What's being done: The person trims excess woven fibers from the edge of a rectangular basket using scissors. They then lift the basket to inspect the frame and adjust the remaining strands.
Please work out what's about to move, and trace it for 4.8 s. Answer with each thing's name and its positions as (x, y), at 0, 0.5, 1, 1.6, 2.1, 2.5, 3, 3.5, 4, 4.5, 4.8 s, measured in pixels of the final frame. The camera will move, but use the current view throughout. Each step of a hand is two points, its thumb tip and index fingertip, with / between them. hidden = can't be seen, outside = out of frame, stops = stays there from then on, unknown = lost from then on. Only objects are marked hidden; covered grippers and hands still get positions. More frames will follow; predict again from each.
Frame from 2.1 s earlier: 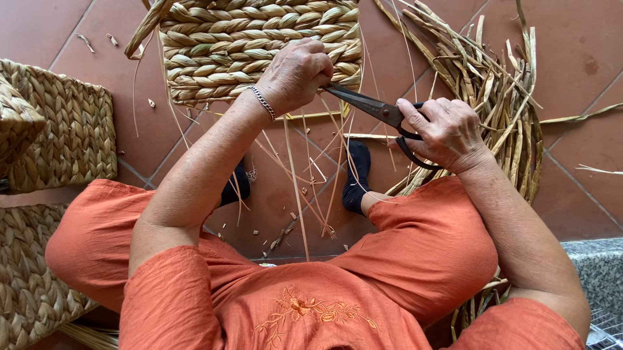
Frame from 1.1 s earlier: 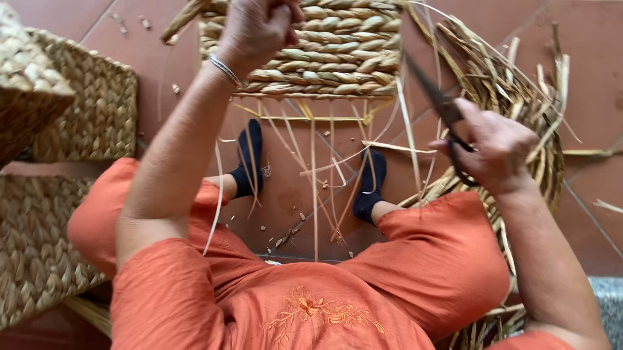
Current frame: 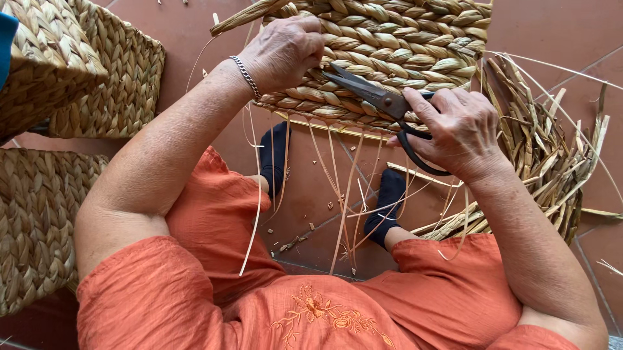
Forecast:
black-handled metal scissors: (391, 103) (377, 101) (406, 102) (366, 126) (360, 126) (364, 130) (376, 148) (378, 133) (386, 123) (385, 122) (380, 117)
partly woven basket with yellow frame: (375, 58) (375, 58) (375, 58) (375, 58) (375, 58) (375, 58) (372, 80) (375, 92) stops
left hand: (318, 60)/(313, 60) (312, 63)/(315, 64) (271, 50)/(271, 47) (284, 93)/(279, 96) (281, 95)/(279, 97) (217, 44)/(218, 21) (276, 32)/(270, 45) (265, 44)/(255, 46) (305, 75)/(303, 72) (307, 66)/(301, 66) (306, 65)/(300, 67)
right hand: (397, 137)/(408, 92) (382, 135)/(391, 85) (399, 141)/(423, 92) (376, 160)/(375, 111) (376, 153)/(372, 109) (372, 161)/(373, 115) (383, 179)/(386, 138) (384, 169)/(384, 122) (387, 160)/(395, 112) (386, 157)/(391, 111) (393, 147)/(384, 106)

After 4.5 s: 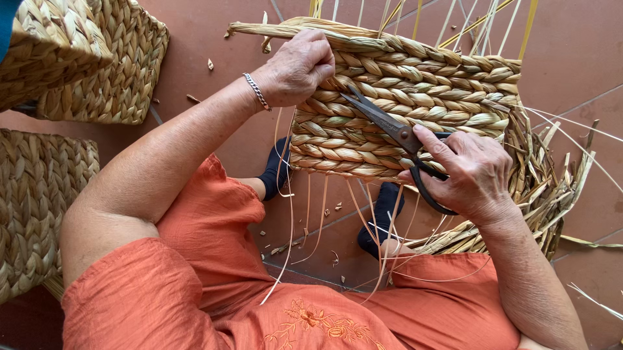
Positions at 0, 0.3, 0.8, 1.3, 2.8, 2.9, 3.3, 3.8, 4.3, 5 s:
black-handled metal scissors: (407, 137) (400, 131) (400, 133) (399, 133) (368, 105) (375, 106) (394, 127) (388, 127) (373, 135) (405, 125)
left hand: (330, 68)/(324, 68) (329, 67)/(322, 68) (328, 68)/(323, 69) (325, 55)/(320, 58) (304, 24)/(301, 30) (291, 23)/(287, 28) (317, 69)/(311, 68) (321, 71)/(325, 61) (320, 70)/(324, 54) (320, 72)/(321, 56)
right hand: (402, 172)/(415, 127) (408, 162)/(408, 121) (398, 164)/(409, 123) (395, 166)/(408, 122) (367, 140)/(380, 93) (377, 142)/(391, 95) (396, 164)/(404, 117) (385, 150)/(390, 140) (369, 165)/(379, 121) (399, 160)/(416, 115)

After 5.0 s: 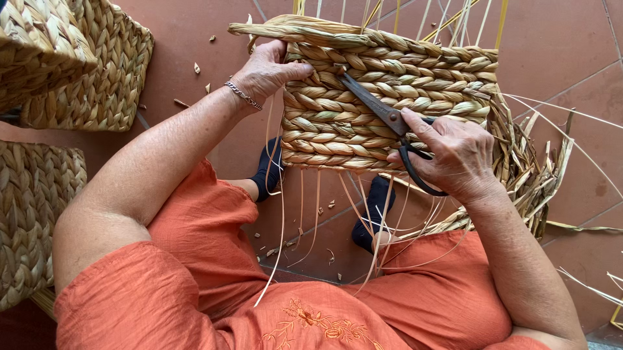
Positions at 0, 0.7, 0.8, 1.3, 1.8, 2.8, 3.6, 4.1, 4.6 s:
black-handled metal scissors: (395, 120) (424, 119) (435, 115) (400, 145) (406, 109) (433, 106) (419, 99) (471, 122) (494, 125)
left hand: (309, 69)/(309, 53) (310, 68)/(304, 57) (303, 67)/(284, 62) (328, 59)/(330, 52) (341, 56)/(335, 52) (334, 37)/(353, 21) (367, 45)/(364, 46) (359, 30)/(366, 24) (425, 37)/(427, 42)
right hand: (390, 154)/(406, 110) (412, 151)/(433, 105) (421, 148)/(445, 103) (404, 175)/(412, 126) (403, 143)/(417, 98) (418, 140)/(447, 95) (410, 133)/(433, 89) (450, 155)/(490, 114) (471, 156)/(512, 120)

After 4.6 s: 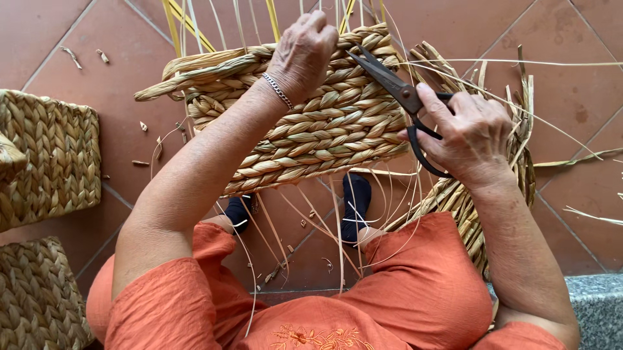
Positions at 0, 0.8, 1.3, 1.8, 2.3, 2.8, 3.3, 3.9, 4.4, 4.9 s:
black-handled metal scissors: (409, 97) (416, 92) (453, 133) (408, 111) (413, 115) (437, 140) (433, 149) (416, 157) (416, 142) (406, 2)
left hand: (322, 39)/(326, 42) (312, 12)/(321, 10) (382, 65)/(377, 64) (368, 55)/(367, 54) (363, 24)/(362, 30) (338, 89)/(336, 93) (338, 82)/(339, 85) (260, 115)/(265, 105) (198, 124)/(197, 128) (188, 60)/(176, 67)
right hand: (403, 133)/(422, 88) (402, 126)/(429, 81) (435, 165)/(465, 122) (399, 146)/(421, 102) (405, 146)/(425, 104) (426, 172)/(451, 131) (425, 177)/(447, 138) (411, 190)/(427, 147) (406, 174)/(425, 130) (386, 10)/outside

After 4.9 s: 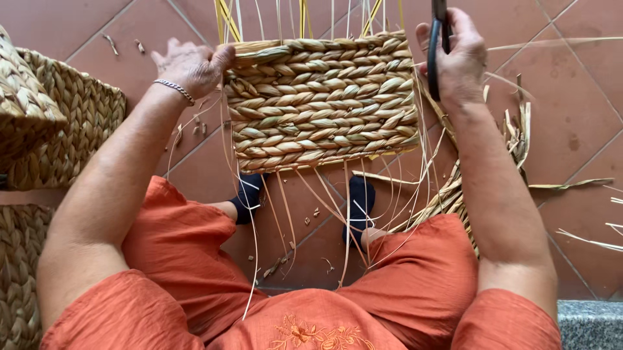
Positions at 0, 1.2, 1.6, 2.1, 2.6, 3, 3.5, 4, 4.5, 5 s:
black-handled metal scissors: (439, 19) (521, 34) (474, 107) (416, 149) (440, 169) (444, 241) (439, 233) (442, 230) (436, 222) (437, 222)
partly woven basket with yellow frame: (322, 102) (390, 43) (346, 118) (316, 140) (328, 138) (345, 142) (351, 135) (359, 131) stops
left hand: (228, 52)/(215, 57) (268, 47)/(257, 45) (269, 141)/(269, 129) (256, 174)/(261, 160) (275, 230)/(280, 222) (382, 180)/(393, 173) (401, 185)/(403, 179) (391, 190)/(407, 179) stops
right hand: (420, 23)/(436, 13) (539, 24)/(513, 25) (443, 132)/(451, 109) (395, 176)/(416, 147) (430, 192)/(442, 174) (436, 253)/(448, 228) (434, 252)/(454, 231) (442, 247)/(457, 225) (437, 239)/(449, 216) (441, 240)/(451, 215)

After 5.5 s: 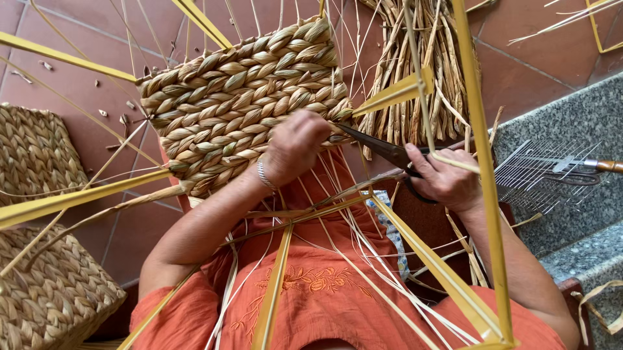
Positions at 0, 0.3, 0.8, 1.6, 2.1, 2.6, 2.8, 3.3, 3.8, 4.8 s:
black-handled metal scissors: (397, 156) (424, 156) (330, 164) (290, 162) (296, 165) (309, 171) (301, 170) (298, 166) (292, 161) (275, 175)
partly woven basket with yellow frame: (245, 105) (245, 105) (242, 113) (236, 117) (247, 113) (234, 115) (233, 113) stops
left hand: (326, 126)/(327, 123) (232, 108)/(240, 93) (233, 161)/(226, 152) (218, 159)/(213, 157) (205, 158)/(208, 156) (220, 161)/(215, 156) (209, 171)/(208, 162) (221, 172)/(221, 160) (196, 179)/(193, 172) (181, 185)/(178, 183)
right hand: (403, 172)/(410, 142) (419, 180)/(433, 143) (348, 182)/(335, 151) (320, 177)/(291, 151) (316, 186)/(299, 153) (327, 195)/(310, 162) (322, 197)/(304, 167) (317, 188)/(298, 159) (312, 183)/(296, 151) (303, 193)/(276, 169)

